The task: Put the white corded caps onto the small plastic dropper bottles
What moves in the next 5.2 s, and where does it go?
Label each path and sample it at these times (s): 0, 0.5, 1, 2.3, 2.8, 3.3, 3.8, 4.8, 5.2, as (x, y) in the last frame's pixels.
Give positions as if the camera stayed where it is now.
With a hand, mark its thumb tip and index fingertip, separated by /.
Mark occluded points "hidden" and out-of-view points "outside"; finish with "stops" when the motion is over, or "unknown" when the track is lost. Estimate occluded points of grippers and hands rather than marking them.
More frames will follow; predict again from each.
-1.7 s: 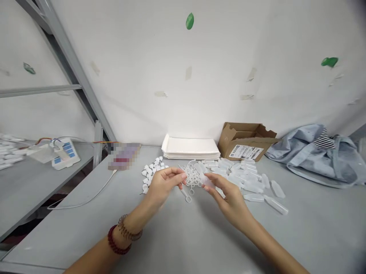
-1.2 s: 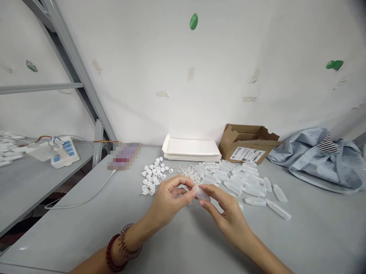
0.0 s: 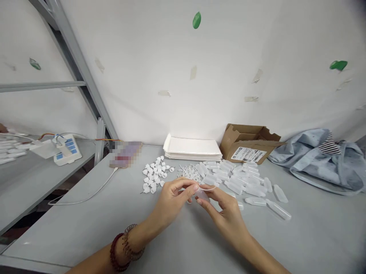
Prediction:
translucent plastic dropper bottle: (202, 196) (200, 193) (189, 229) (127, 211) (128, 208) stops
translucent plastic dropper bottle: hidden hidden hidden hidden hidden (227, 197) (224, 192) (205, 200) (206, 200)
white plastic cap cord: (206, 189) (204, 194) (197, 220) (144, 203) stops
white plastic cap cord: hidden hidden hidden hidden hidden hidden (195, 200) (207, 200) (211, 199)
left hand: (198, 185)/(201, 189) (200, 188)/(201, 183) (191, 232)/(193, 212) (128, 224)/(136, 199) (124, 224)/(136, 187) (182, 199)/(189, 202) (195, 202)/(195, 208) (202, 186)/(199, 197) (202, 189)/(200, 199)
right hand: (200, 198)/(197, 189) (198, 196)/(194, 190) (190, 223)/(186, 213) (187, 215)/(191, 201) (211, 195)/(214, 187) (221, 186)/(221, 186) (222, 195)/(216, 191) (199, 198)/(198, 191) (200, 198)/(199, 190)

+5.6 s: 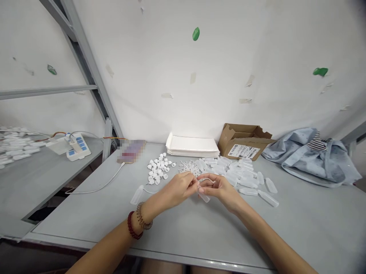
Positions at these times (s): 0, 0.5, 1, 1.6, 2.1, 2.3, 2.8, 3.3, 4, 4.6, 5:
translucent plastic dropper bottle: (203, 196) (202, 189) (200, 185) (204, 183) (193, 194) (189, 194) (174, 207) (149, 200) (145, 195) stops
white plastic cap cord: (205, 180) (192, 178) (196, 179) (200, 177) (197, 182) (195, 185) (179, 194) (155, 189) stops
left hand: (198, 182)/(193, 189) (193, 173)/(192, 181) (198, 176)/(197, 182) (202, 179)/(202, 181) (193, 187)/(194, 178) (189, 204)/(191, 185) (174, 216)/(176, 197) (149, 212)/(154, 192) (142, 210)/(148, 189) (141, 205)/(145, 187) (141, 207)/(148, 176)
right hand: (200, 189)/(197, 181) (200, 188)/(199, 181) (199, 189)/(197, 174) (202, 183)/(200, 180) (195, 189)/(211, 189) (190, 190)/(206, 187) (174, 194)/(165, 200) (153, 192)/(165, 204) (157, 189)/(155, 190) (139, 207)/(142, 192) (170, 182)/(169, 177)

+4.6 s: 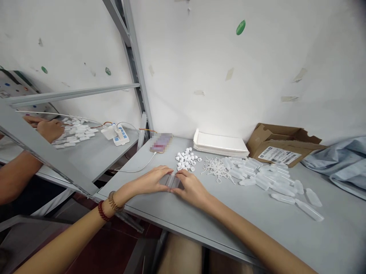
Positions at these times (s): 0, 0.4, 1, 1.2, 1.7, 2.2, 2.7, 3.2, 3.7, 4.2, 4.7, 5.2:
translucent plastic dropper bottle: hidden hidden (246, 184) (246, 177) (236, 173) (230, 175) (228, 177) (229, 178) (231, 178) (231, 176) (234, 174) (230, 176)
white plastic cap cord: hidden hidden (220, 173) (228, 170) (214, 157) (218, 165) (224, 171) (230, 170) (231, 172) stops
left hand: (173, 189)/(175, 175) (175, 191)/(179, 166) (218, 180)/(218, 186) (227, 171)/(226, 174) (217, 150)/(216, 154) (221, 154)/(220, 160) (231, 167)/(226, 174) (232, 169)/(231, 170) (234, 172)/(234, 175) (233, 177)/(233, 173) (229, 176)/(235, 170) (229, 185)/(235, 172)
right hand: (171, 191)/(173, 179) (201, 174)/(199, 169) (256, 189)/(242, 183) (249, 181)/(241, 175) (237, 175)/(234, 170) (233, 178)/(229, 173) (231, 180)/(227, 175) (231, 180)/(227, 178) (232, 181)/(228, 178) (232, 179)/(227, 171) (235, 175)/(232, 170) (232, 176)/(229, 174)

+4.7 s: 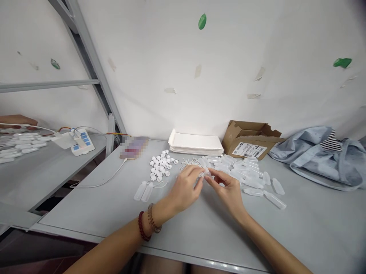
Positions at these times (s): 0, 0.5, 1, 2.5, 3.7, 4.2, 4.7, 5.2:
translucent plastic dropper bottle: (207, 174) (204, 178) (210, 189) (149, 195) (155, 191) stops
translucent plastic dropper bottle: hidden hidden hidden hidden (213, 173) (212, 176) (221, 166) (221, 164)
white plastic cap cord: (204, 172) (205, 173) (211, 176) (161, 186) (163, 188) (163, 188) (163, 188) hidden
left hand: (201, 178)/(207, 171) (203, 187)/(208, 173) (211, 199)/(214, 179) (151, 206)/(158, 187) (202, 178)/(205, 177) (201, 178)/(200, 180) (199, 175)/(204, 171) (205, 173)/(207, 175)
right hand: (207, 176)/(206, 170) (204, 178)/(202, 176) (208, 177)/(204, 175) (163, 188)/(161, 191) (221, 170)/(218, 171) (212, 180)/(207, 174) (219, 167)/(220, 164) (220, 162)/(217, 164)

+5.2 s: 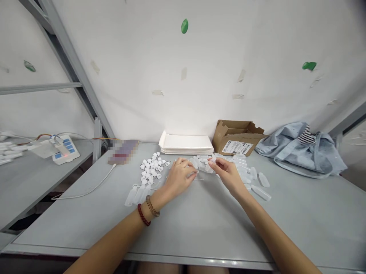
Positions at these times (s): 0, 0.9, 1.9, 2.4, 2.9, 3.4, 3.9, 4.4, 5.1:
translucent plastic dropper bottle: (210, 163) (196, 176) (198, 175) (199, 181) (199, 182) (196, 183) (178, 185) (152, 193) (151, 196)
white plastic cap cord: (197, 174) (191, 178) (195, 172) (197, 171) (202, 173) (207, 174) (182, 174) (159, 185) (158, 188)
left hand: (196, 173)/(198, 175) (194, 175)/(190, 181) (195, 169)/(195, 165) (181, 157)/(194, 167) (198, 186)/(202, 173) (195, 185)/(200, 174) (177, 193)/(181, 181) (152, 207)/(158, 190) (144, 213)/(152, 184)
right hand: (209, 161)/(207, 163) (194, 183)/(189, 169) (196, 180)/(195, 172) (200, 174)/(192, 179) (203, 170)/(197, 178) (208, 163)/(197, 168) (179, 177)/(175, 178) (163, 191)/(155, 187) (163, 196)/(158, 192)

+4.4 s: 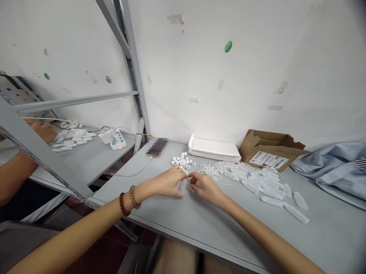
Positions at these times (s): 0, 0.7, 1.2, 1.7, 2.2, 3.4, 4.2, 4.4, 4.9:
white plastic cap cord: hidden hidden hidden hidden hidden hidden (223, 182) (225, 182) (222, 173)
left hand: (183, 196)/(188, 184) (176, 200)/(183, 178) (160, 198)/(169, 173) (163, 197)/(168, 180) (163, 194)/(163, 181) (173, 189)/(177, 165) (216, 178)/(214, 182) (221, 179)/(220, 183) (227, 171)/(226, 174)
right hand: (192, 185)/(185, 180) (190, 190)/(186, 186) (180, 183)/(176, 178) (163, 193)/(164, 180) (163, 193)/(163, 182) (223, 167)/(220, 166) (234, 180)/(228, 176) (233, 181)/(227, 176) (229, 178)/(227, 173)

